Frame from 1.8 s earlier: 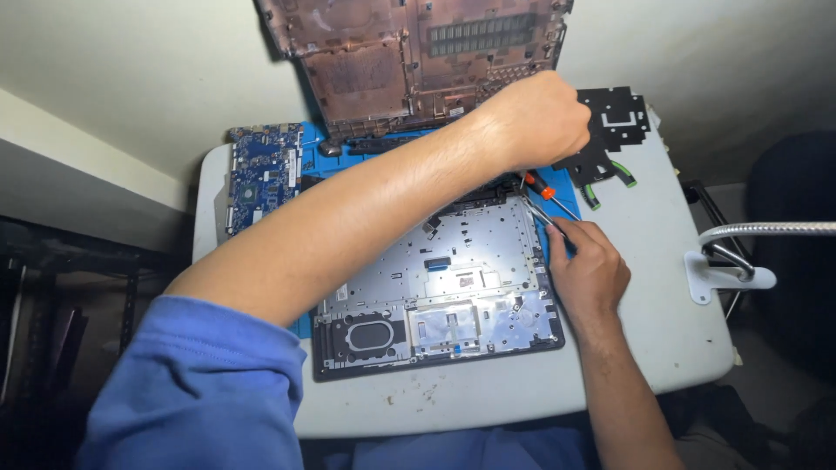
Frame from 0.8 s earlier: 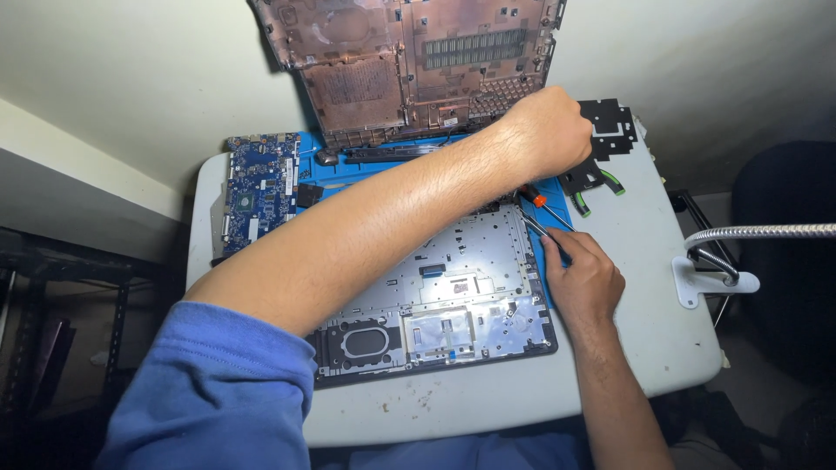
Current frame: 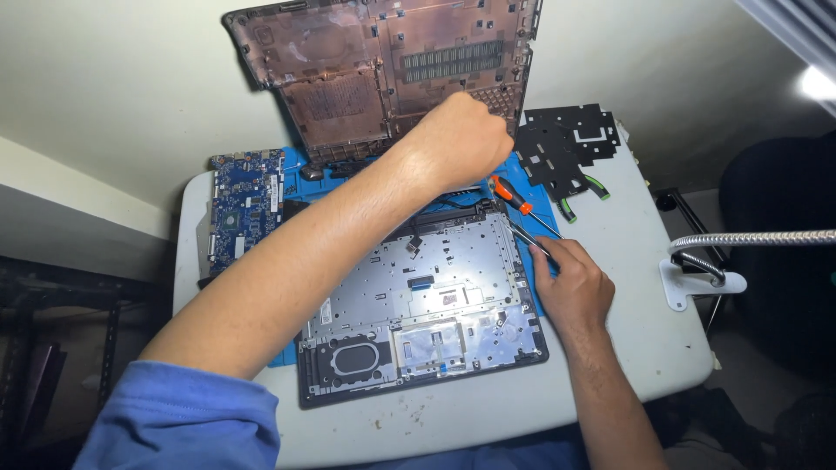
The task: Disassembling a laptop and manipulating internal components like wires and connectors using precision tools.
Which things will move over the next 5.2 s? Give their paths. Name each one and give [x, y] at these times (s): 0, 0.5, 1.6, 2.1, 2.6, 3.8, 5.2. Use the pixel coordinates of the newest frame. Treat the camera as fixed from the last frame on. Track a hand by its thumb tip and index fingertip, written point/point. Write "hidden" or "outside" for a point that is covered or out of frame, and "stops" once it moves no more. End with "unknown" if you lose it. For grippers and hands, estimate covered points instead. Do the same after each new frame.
metal tweezers: [532, 242] [532, 242] [534, 243] [536, 243] [539, 245] hidden [457, 421]
dark-handled screwdriver with taped shaft: hidden hidden hidden hidden hidden [407, 382] [394, 367]
left hand: [481, 146]/[474, 153] [486, 151]/[481, 158] [527, 150]/[511, 170] [524, 150]/[508, 166] [489, 160]/[479, 166] [393, 404]/[362, 379] [339, 349]/[326, 373]
right hand: [532, 249]/[538, 242] [534, 247]/[540, 241] [537, 249]/[539, 240] [537, 250]/[541, 240] [541, 247]/[547, 246] [472, 395]/[506, 372] [464, 414]/[478, 405]

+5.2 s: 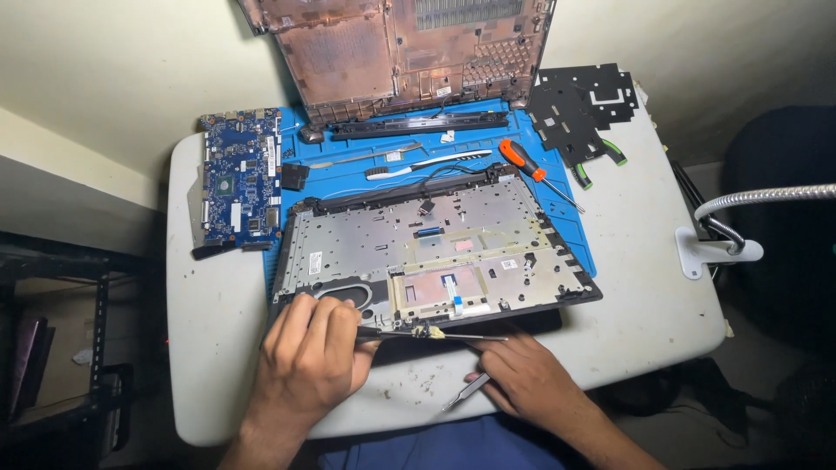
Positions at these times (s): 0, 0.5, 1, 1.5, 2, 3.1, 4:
metal tweezers: [470, 389] [474, 387] [477, 402] [475, 398] [477, 393] [476, 402] [614, 270]
dark-handled screwdriver with taped shaft: [415, 333] [417, 333] [421, 365] [422, 373] [399, 284] [396, 367] [412, 352]
left hand: [357, 314]/[343, 339] [381, 351]/[358, 329] [408, 365]/[372, 348] [405, 383]/[370, 355] [396, 297]/[336, 278] [406, 379]/[362, 352] [353, 341]/[354, 345]
right hand: [477, 383]/[491, 373] [471, 378]/[494, 374] [471, 386]/[495, 381] [474, 381]/[493, 376] [479, 374]/[477, 353] [475, 382]/[495, 378] [603, 279]/[616, 288]

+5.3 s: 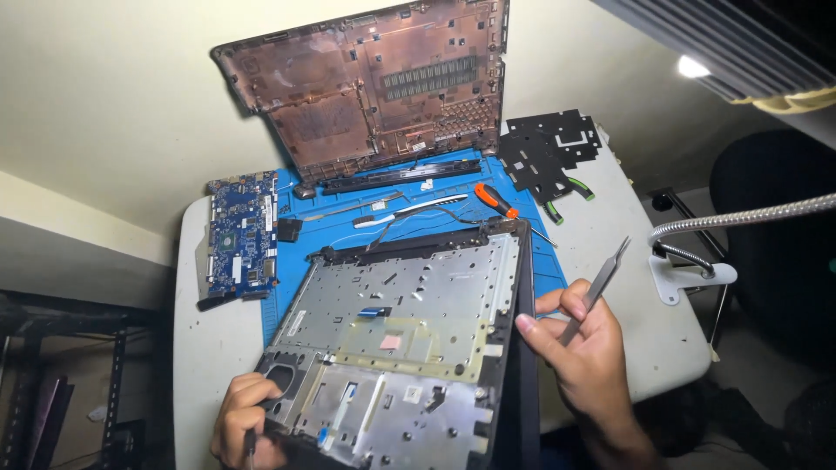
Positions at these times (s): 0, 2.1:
metal tweezers: [596, 290] [573, 345]
left hand: [259, 431]/[263, 425] [298, 411]/[290, 422]
right hand: [527, 323]/[571, 323] [488, 396]/[542, 367]

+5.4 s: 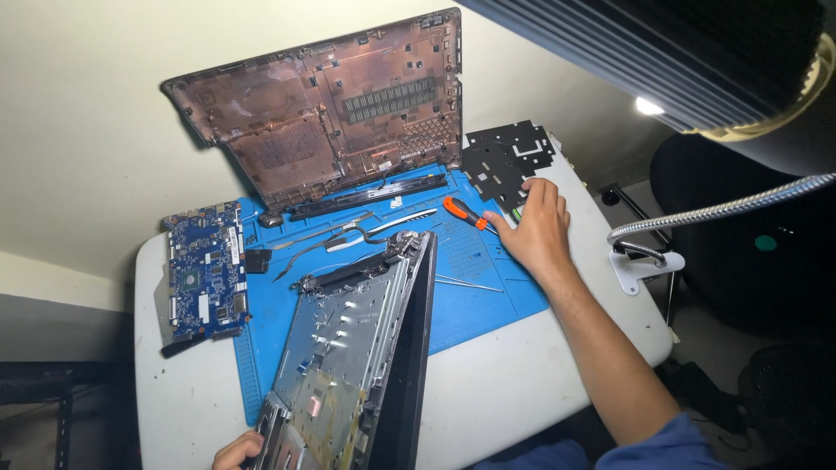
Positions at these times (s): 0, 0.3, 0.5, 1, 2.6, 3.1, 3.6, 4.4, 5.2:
laptop body with exposed metal keyboard plate: hidden [365, 378] [364, 378] [368, 376] hidden hidden [388, 385] [360, 381] [379, 382]
green and black pliers: [519, 213] [519, 213] [519, 213] [519, 213] [586, 302] [577, 287] [545, 258] [513, 212] [483, 201]
black insulating sheet with cutouts: [499, 175] [501, 169] [514, 158] [518, 151] [507, 150] stops
right hand: [492, 218]/[524, 188] [505, 203]/[533, 177] [524, 191]/[545, 166] [531, 183]/[543, 175] [597, 339]/[677, 269] [631, 325]/[644, 232] [585, 291]/[609, 207] [489, 231]/[517, 183] [473, 208]/[493, 167]

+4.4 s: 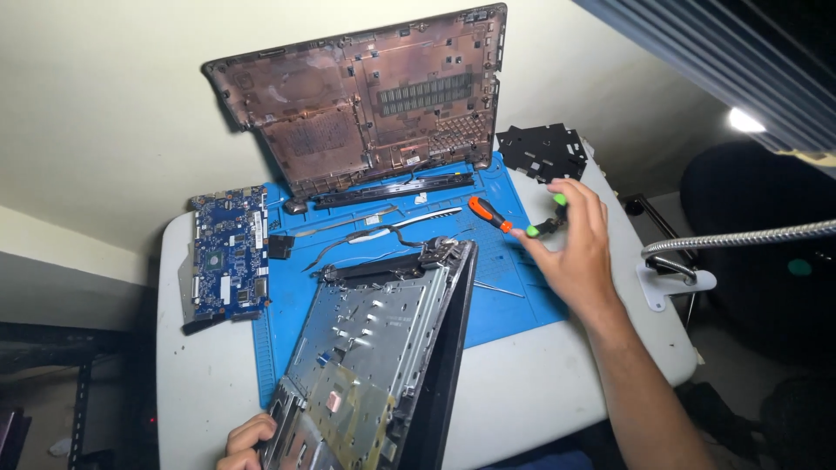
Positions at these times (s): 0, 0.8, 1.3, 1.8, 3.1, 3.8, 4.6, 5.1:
laptop body with exposed metal keyboard plate: [371, 371] [390, 374] [377, 372] [375, 372] [390, 378] hidden hidden hidden
metal tweezers: [496, 290] hidden hidden [539, 291] [640, 293] [637, 288] [623, 285] [623, 272]
green and black pliers: [549, 219] [517, 200] [536, 201] stops
left hand: [296, 445]/[257, 469] [264, 453]/[267, 462] [302, 442]/[263, 459] [287, 453]/[260, 466] [281, 447]/[270, 469] unknown
right hand: [515, 233]/[549, 187] [497, 207]/[522, 167] [490, 286]/[485, 264] [524, 299]/[526, 286] [594, 273]/[636, 281] [589, 268]/[635, 274] [584, 266]/[620, 273] [573, 260]/[624, 260]

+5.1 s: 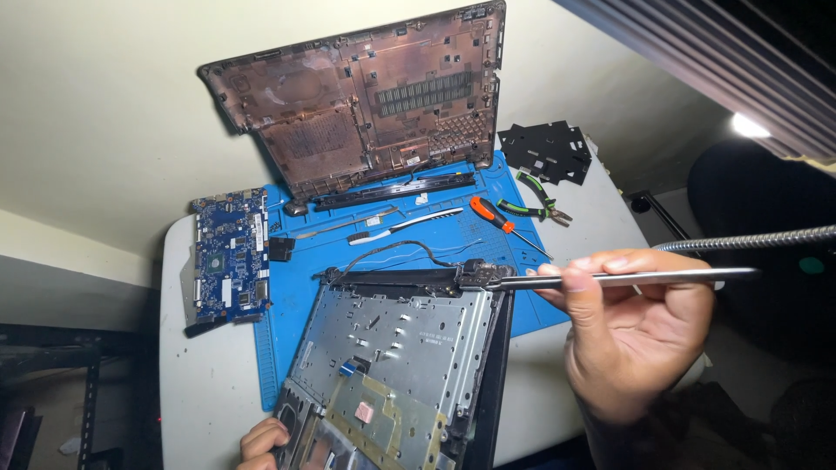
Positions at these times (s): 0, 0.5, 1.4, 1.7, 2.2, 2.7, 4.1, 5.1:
laptop body with exposed metal keyboard plate: hidden [399, 385] [403, 377] [400, 377] [406, 365] [410, 353] [421, 341] [421, 341]
metal tweezers: [624, 278] [622, 283] [624, 283] [628, 278] [617, 262] [587, 248] [549, 234] [550, 236]
dark-handled screwdriver with taped shaft: hidden hidden hidden hidden hidden [331, 461] [442, 252] [468, 208]
right hand: [572, 267]/[625, 268] [552, 281]/[587, 278] [578, 277]/[606, 273] [583, 268]/[609, 271] [580, 254]/[598, 256] [556, 240]/[575, 244] [529, 229]/[538, 235] [531, 229]/[540, 235]

